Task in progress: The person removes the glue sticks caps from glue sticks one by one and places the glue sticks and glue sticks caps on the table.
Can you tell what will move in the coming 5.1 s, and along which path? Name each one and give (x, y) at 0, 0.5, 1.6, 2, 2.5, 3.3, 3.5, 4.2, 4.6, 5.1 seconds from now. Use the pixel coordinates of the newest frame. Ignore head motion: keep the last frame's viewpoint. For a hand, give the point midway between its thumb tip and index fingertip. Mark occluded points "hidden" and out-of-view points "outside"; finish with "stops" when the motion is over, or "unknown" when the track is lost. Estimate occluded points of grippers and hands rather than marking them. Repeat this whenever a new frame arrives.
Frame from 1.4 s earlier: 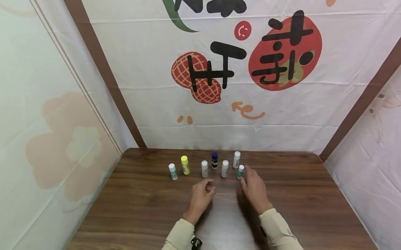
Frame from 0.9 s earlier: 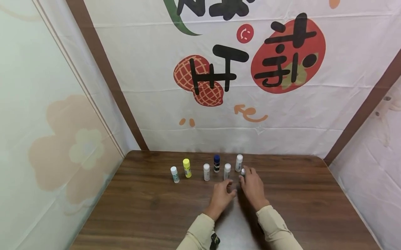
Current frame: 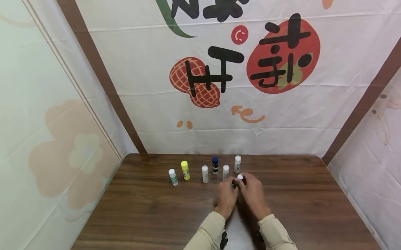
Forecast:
small glue stick with green label: (235, 184) (229, 187) (217, 186) stops
small white cap: (240, 177) (234, 181) (234, 186) (234, 190) stops
left hand: (228, 182) (223, 185) (211, 185) stops
right hand: (230, 177) (224, 181) (224, 186) (227, 191) stops

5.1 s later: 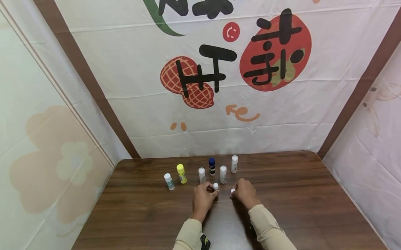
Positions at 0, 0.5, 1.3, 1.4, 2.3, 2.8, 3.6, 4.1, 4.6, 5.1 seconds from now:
right hand: (224, 194) (224, 194) (227, 195) (231, 192) (237, 163) (222, 158) (224, 159) (224, 161) (223, 160) (231, 156)

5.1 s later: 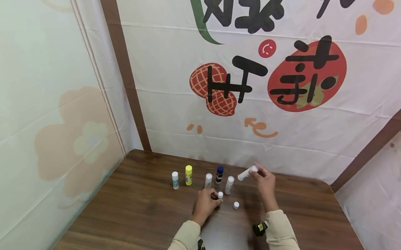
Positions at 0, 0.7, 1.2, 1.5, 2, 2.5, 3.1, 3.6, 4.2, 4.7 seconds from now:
white glue stick: (246, 174) (244, 171) (245, 171) (246, 172) (243, 175) (238, 178) (230, 183) (228, 188) stops
translucent cap: (254, 169) (255, 167) (258, 168) (259, 169) (257, 171) (251, 173) (243, 178) (239, 183) (237, 183) (241, 182)
left hand: (212, 199) (213, 200) (213, 199) (213, 198) (211, 195) (213, 192) (218, 187) stops
right hand: (244, 166) (246, 165) (249, 165) (250, 166) (248, 170) (242, 170) (233, 175) (228, 181) (227, 180) (232, 177)

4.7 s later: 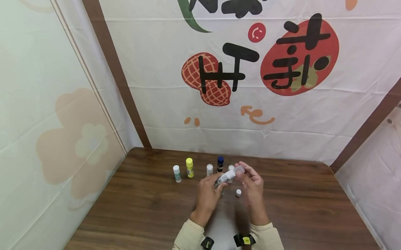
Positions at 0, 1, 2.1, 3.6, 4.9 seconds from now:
white glue stick: (225, 178) (217, 184) (221, 191) stops
translucent cap: (239, 171) (244, 185) (240, 198) (239, 200) (238, 201)
left hand: (218, 179) (212, 185) (216, 192) (214, 195) (212, 196)
right hand: (230, 167) (234, 183) (231, 198) (229, 201) (230, 174)

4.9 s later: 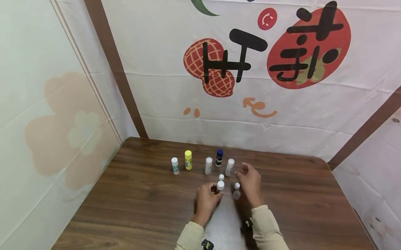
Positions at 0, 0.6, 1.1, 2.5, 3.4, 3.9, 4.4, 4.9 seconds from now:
white glue stick: (229, 169) (229, 168) (230, 168) (238, 168) (238, 169) (234, 172) (230, 179) (228, 184)
translucent cap: (231, 162) (231, 161) (233, 161) (251, 165) (252, 166) (247, 169) (243, 175) (240, 181)
left hand: (212, 189) (213, 189) (213, 189) (212, 190) (212, 185) (215, 180) (222, 179) (226, 183)
right hand: (230, 168) (223, 161) (223, 161) (241, 164) (242, 164) (238, 168) (233, 175) (230, 180)

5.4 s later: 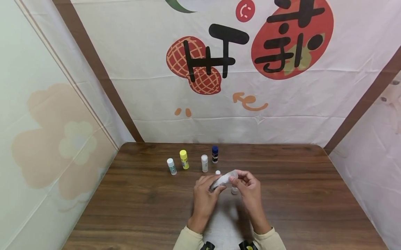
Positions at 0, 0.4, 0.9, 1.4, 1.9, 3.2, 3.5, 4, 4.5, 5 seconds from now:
white glue stick: (221, 181) (217, 181) (215, 190) (215, 194) stops
translucent cap: (234, 174) (238, 179) (237, 189) (237, 195) (236, 200) stops
left hand: (215, 181) (211, 182) (209, 190) (210, 194) stops
right hand: (224, 175) (229, 177) (229, 190) (228, 196) (227, 200) stops

